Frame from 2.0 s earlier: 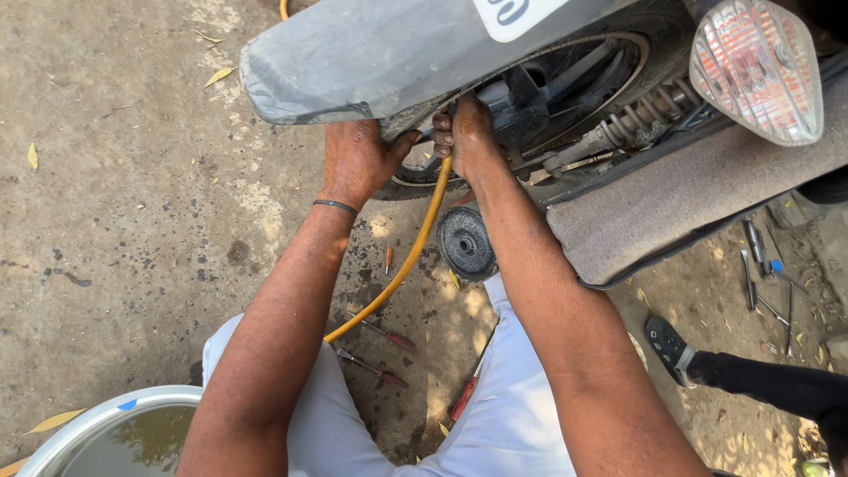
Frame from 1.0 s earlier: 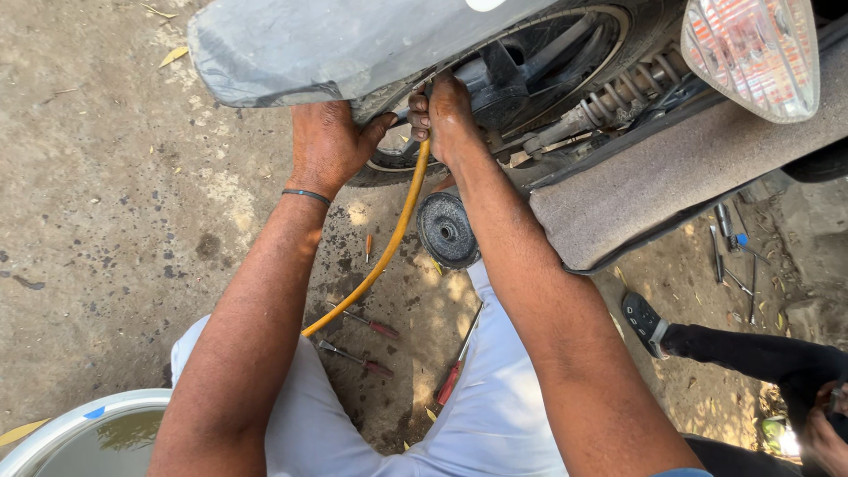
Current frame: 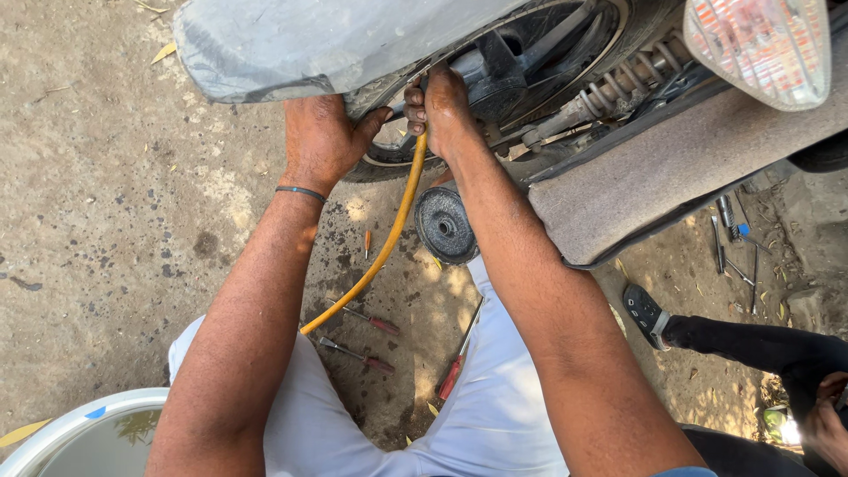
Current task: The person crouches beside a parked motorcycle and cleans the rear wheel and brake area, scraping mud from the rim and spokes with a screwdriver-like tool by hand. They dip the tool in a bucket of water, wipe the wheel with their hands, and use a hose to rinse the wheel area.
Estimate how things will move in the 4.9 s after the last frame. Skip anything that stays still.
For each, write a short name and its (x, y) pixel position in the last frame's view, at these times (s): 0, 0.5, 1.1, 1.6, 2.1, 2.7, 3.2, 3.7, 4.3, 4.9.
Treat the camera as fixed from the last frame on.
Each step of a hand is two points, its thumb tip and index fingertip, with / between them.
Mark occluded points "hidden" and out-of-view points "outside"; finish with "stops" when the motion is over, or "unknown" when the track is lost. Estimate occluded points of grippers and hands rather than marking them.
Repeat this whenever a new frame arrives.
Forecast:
left hand: (388, 116)/(354, 81) (387, 115)/(352, 81) (387, 115)/(354, 84) (387, 115)/(354, 90) (389, 116)/(354, 84) (389, 111)/(353, 69) (390, 114)/(358, 91) (390, 112)/(357, 80) (391, 112)/(357, 98) (390, 112)/(356, 102)
right hand: (433, 73)/(421, 82) (433, 67)/(421, 83) (436, 69)/(421, 83) (435, 65)/(420, 84) (435, 66)/(421, 84) (441, 58)/(421, 80) (446, 58)/(423, 82) (441, 65)/(423, 82) stops

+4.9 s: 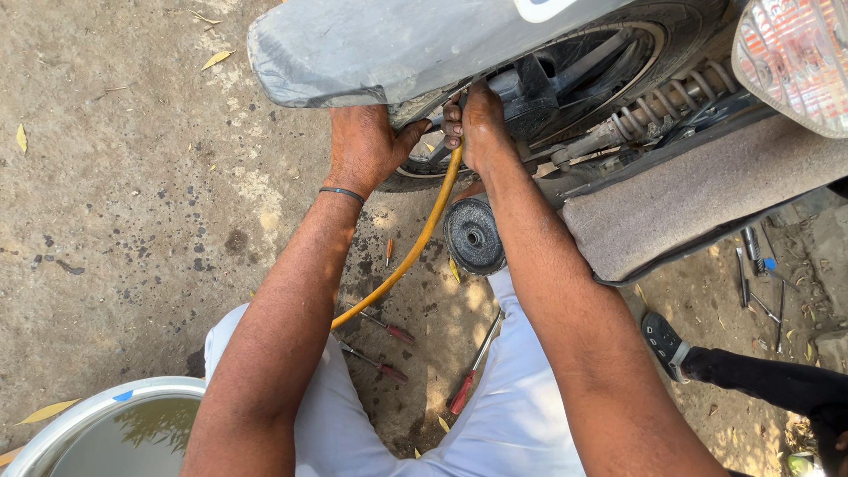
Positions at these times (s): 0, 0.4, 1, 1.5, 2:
left hand: (426, 126)/(395, 115) (428, 126)/(397, 104) (371, 74)/(375, 80) (353, 86)/(355, 86) (356, 83)/(362, 86)

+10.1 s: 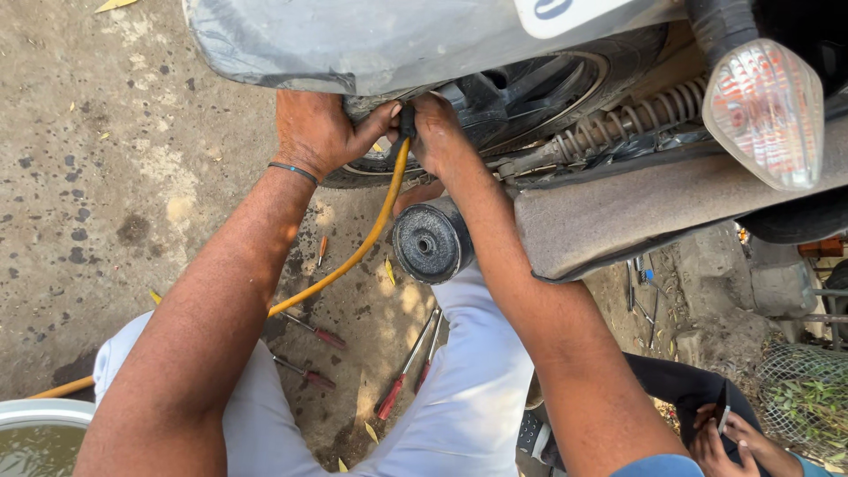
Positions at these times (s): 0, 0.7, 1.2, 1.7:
yellow air hose with black nozzle: (360, 253) (363, 265) (361, 267) (367, 279)
left hand: (398, 111)/(367, 77) (402, 115)/(369, 76) (400, 116)/(367, 75) (350, 120)/(330, 79)
right hand: (407, 94)/(397, 105) (405, 101)/(404, 117) (407, 99)/(404, 118) (377, 97)/(375, 115)

